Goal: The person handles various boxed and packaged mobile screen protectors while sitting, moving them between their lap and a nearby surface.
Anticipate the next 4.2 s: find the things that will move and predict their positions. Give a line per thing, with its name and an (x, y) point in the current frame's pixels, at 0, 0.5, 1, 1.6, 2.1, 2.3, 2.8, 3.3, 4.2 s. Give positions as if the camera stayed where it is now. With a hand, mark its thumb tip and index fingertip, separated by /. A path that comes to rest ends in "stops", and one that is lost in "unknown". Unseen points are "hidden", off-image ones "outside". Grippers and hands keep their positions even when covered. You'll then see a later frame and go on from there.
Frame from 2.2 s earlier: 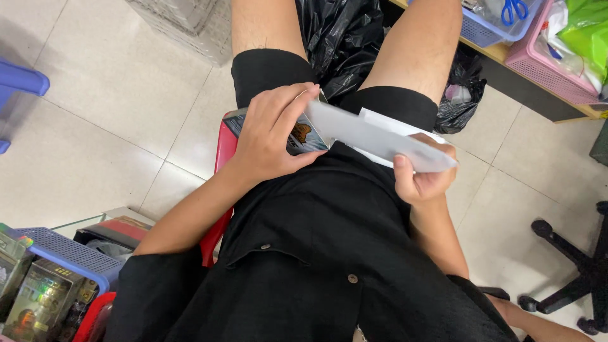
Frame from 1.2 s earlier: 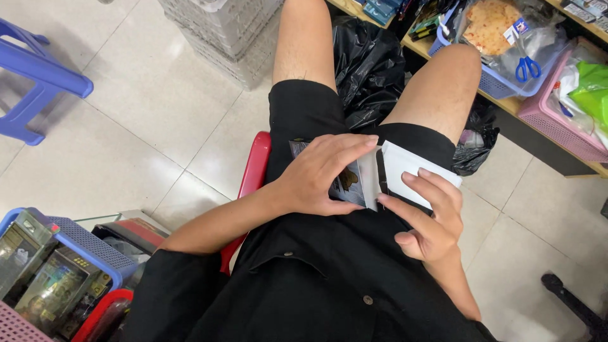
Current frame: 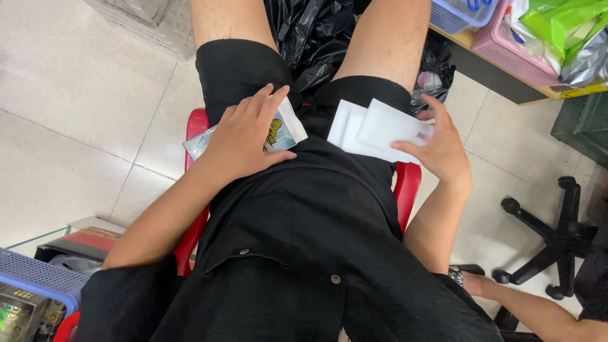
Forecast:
printed screen protector box: (266, 135) (263, 134) (216, 163) stops
clear screen protector with red tab: (397, 129) (386, 131) (398, 138) (357, 190) (333, 188) (338, 187) (424, 255) (372, 215) (316, 94)
translucent white sleeve: (397, 129) (386, 131) (398, 138) (357, 190) (333, 188) (338, 187) (330, 144) (332, 186) (260, 55)
left hand: (292, 157)/(283, 85) (294, 146)/(284, 92) (317, 147)/(317, 91) (337, 189)/(363, 125) (321, 184)/(346, 131) (325, 185)/(348, 131) (335, 131)/(361, 92) (331, 168)/(373, 131) (263, 76)/(321, 66)
right hand: (392, 147)/(424, 97) (399, 134)/(415, 103) (428, 122)/(457, 94) (384, 157)/(387, 122) (368, 167)/(370, 145) (367, 150)/(369, 138) (442, 136)/(443, 126) (414, 135)/(423, 90) (304, 203)/(278, 127)

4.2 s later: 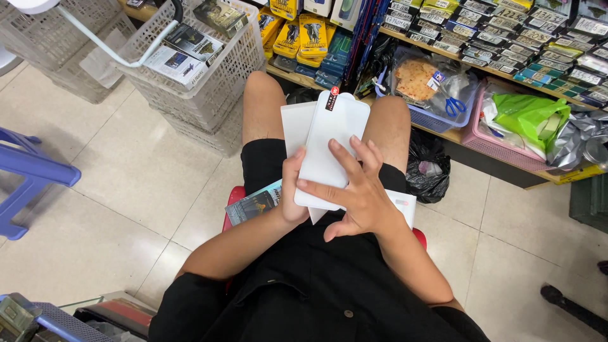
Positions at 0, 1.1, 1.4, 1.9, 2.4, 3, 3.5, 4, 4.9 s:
printed screen protector box: (260, 203) (260, 203) (260, 203) (260, 203) (260, 203) (260, 203) (260, 203) (260, 203) (291, 197)
clear screen protector with red tab: (333, 150) (360, 205) (384, 186) (436, 178) (415, 172) (408, 170) (381, 174) (346, 176) (358, 173)
translucent white sleeve: (298, 131) (347, 192) (348, 188) (343, 200) (323, 210) (330, 211) (329, 208) (338, 183) (358, 173)
left hand: (297, 150)/(338, 143) (355, 199)/(374, 175) (345, 173)/(348, 161) (351, 178)/(347, 154) (347, 176)/(344, 146) (351, 180)/(346, 147) (355, 181)/(353, 147) (344, 171)/(342, 165) (308, 219)/(302, 169)
right hand: (326, 242)/(306, 183) (389, 178)/(397, 166) (416, 167)/(426, 155) (498, 185)/(531, 183) (463, 159)/(491, 151) (457, 155)/(481, 149) (402, 158)/(421, 149) (392, 162)/(396, 150) (383, 172)/(392, 169)

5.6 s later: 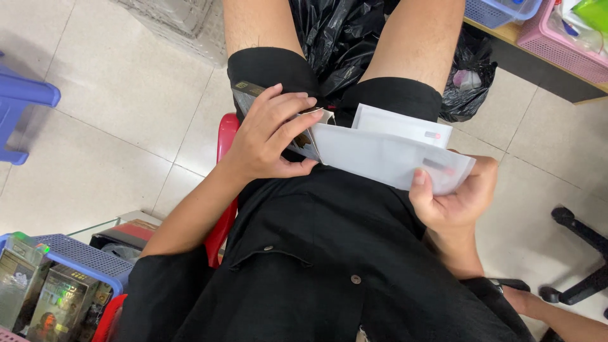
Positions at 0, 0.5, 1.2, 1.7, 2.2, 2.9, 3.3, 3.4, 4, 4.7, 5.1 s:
printed screen protector box: (290, 128) (308, 154) (309, 137) (299, 132) (298, 132) (255, 159) stops
clear screen protector with red tab: (391, 158) (371, 182) hidden hidden hidden hidden hidden hidden hidden hidden hidden
translucent white sleeve: (391, 158) (371, 182) hidden hidden hidden hidden hidden hidden hidden hidden hidden
clear screen protector with red tab: (401, 126) (401, 126) (401, 126) (434, 135) (440, 132) (444, 134) hidden hidden hidden hidden (362, 118)
translucent white sleeve: (401, 126) (401, 126) (401, 126) (434, 135) (440, 132) (444, 134) hidden hidden hidden hidden (333, 40)
left hand: (317, 155)/(317, 114) (327, 185)/(322, 123) (324, 159)/(324, 94) (322, 144)/(314, 88) (320, 142)/(313, 90) (345, 154)/(353, 107) (374, 184)/(429, 149) (365, 170)/(424, 132) (363, 193)/(415, 130) (365, 151)/(425, 129) (308, 60)/(387, 56)
right hand: (419, 171)/(451, 169) (409, 267)/(422, 187) (403, 147)/(432, 105) (451, 138)/(477, 118) (470, 127)/(474, 125) (477, 113)/(495, 112) (452, 140)/(475, 136) (454, 170)/(468, 152) (470, 141)/(490, 131) (457, 98)/(459, 97) (380, 171)/(391, 101)

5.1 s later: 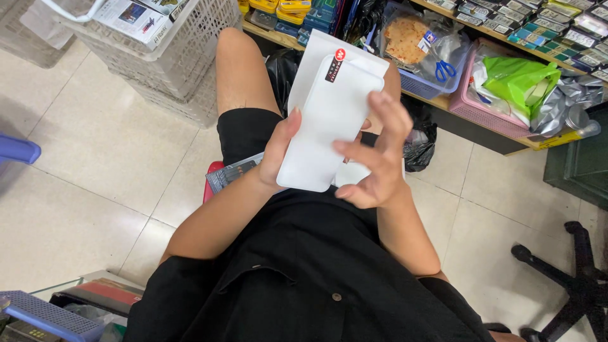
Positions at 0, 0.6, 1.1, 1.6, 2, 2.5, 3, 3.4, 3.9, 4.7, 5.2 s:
printed screen protector box: (239, 173) (239, 173) (239, 173) (239, 173) (239, 173) (239, 173) (239, 173) (239, 173) (239, 173) (274, 168) (281, 173)
clear screen protector with red tab: (330, 123) (325, 119) (368, 169) (365, 172) (468, 144) (455, 146) (408, 148) (347, 148) (335, 149) (348, 162) (351, 165)
translucent white sleeve: (312, 81) (298, 81) (366, 147) (331, 166) (325, 161) (333, 162) (325, 160) (339, 153) (335, 149) (348, 162) (351, 165)
left hand: (292, 106)/(350, 106) (283, 107)/(339, 103) (354, 160)/(380, 181) (352, 144)/(362, 135) (349, 147)/(348, 129) (350, 147)/(347, 129) (347, 147)/(346, 131) (347, 150)/(347, 140) (337, 144)/(340, 130) (289, 177)/(285, 136) (303, 187)/(293, 135)
right hand: (351, 187)/(355, 134) (310, 233)/(286, 179) (422, 155)/(405, 83) (382, 147)/(387, 132) (539, 137)/(564, 123) (531, 164)/(559, 157) (491, 143)/(511, 136) (385, 135)/(392, 130) (346, 156)/(360, 111) (368, 168)/(374, 162) (373, 172)/(383, 168)

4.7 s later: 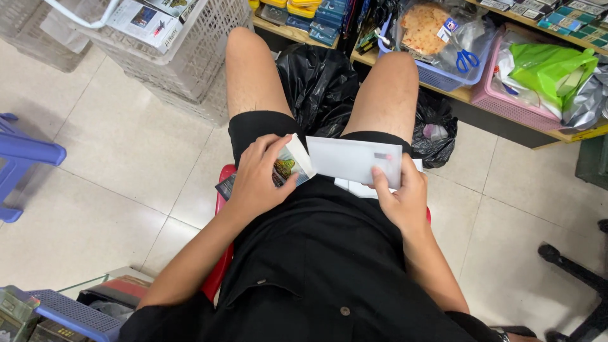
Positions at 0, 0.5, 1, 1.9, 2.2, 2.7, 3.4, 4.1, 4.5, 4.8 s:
printed screen protector box: (277, 169) (285, 174) (299, 194) (298, 155) (271, 167) stops
clear screen protector with red tab: (354, 161) (358, 163) (354, 199) hidden hidden hidden hidden hidden hidden hidden
translucent white sleeve: (354, 161) (358, 163) (354, 199) hidden hidden hidden hidden hidden hidden hidden
black-edged glass screen protector: (366, 188) (366, 188) (366, 188) (413, 166) (443, 157) (348, 155) (345, 167) (451, 168) (345, 179) (326, 161)
translucent white sleeve: (366, 188) (366, 188) (366, 188) (413, 166) (443, 157) (348, 155) (345, 167) (337, 158) (321, 163) (301, 140)
left hand: (295, 177)/(288, 135) (308, 187)/(295, 135) (319, 213)/(314, 172) (322, 157)/(321, 115) (336, 140)/(343, 110) (341, 192)/(360, 179) (340, 178)/(361, 174) (333, 164)/(356, 160) (311, 175)/(365, 157) (291, 153)/(346, 143)
right hand: (375, 166)/(382, 159) (381, 170)/(391, 165) (369, 227)/(375, 192) (427, 157)/(444, 141) (475, 137)/(508, 123) (361, 143)/(370, 121) (373, 150)/(365, 150) (519, 149)/(503, 145) (372, 142)/(372, 138) (358, 135)/(373, 98)

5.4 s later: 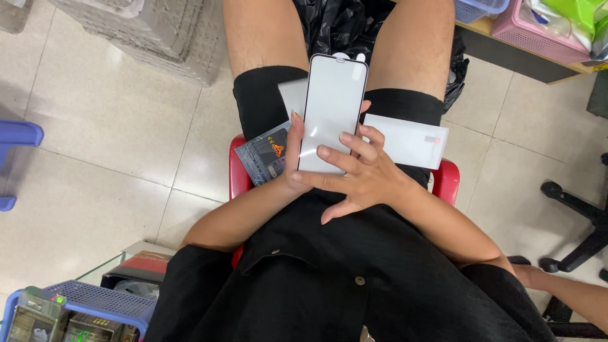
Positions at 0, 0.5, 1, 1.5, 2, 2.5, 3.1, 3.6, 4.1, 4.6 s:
printed screen protector box: (269, 154) (269, 154) (269, 154) (269, 154) (269, 154) (269, 154) (269, 154) (269, 154) (300, 141) (304, 145)
black-edged glass screen protector: (333, 116) (345, 140) (372, 165) (460, 152) (543, 154) (456, 117) (398, 118) (385, 132) (391, 87) (406, 133)
translucent white sleeve: (295, 98) (314, 119) (348, 163) (355, 139) (372, 116) (373, 124) (375, 135) (385, 132) (391, 87) (406, 133)
left hand: (287, 109)/(351, 96) (306, 137)/(358, 149) (345, 177)/(380, 161) (373, 143)/(375, 131) (387, 126)/(379, 99) (387, 129)/(390, 107) (385, 126)/(386, 108) (386, 124)/(391, 104) (327, 156)/(324, 116) (333, 156)/(317, 97)
right hand: (320, 228)/(302, 179) (361, 204)/(328, 139) (391, 158)/(394, 130) (475, 156)/(505, 137) (595, 174)/outside (476, 122)/(560, 102) (446, 122)/(469, 90) (409, 134)/(418, 113) (414, 98)/(431, 92) (433, 155)/(474, 146)

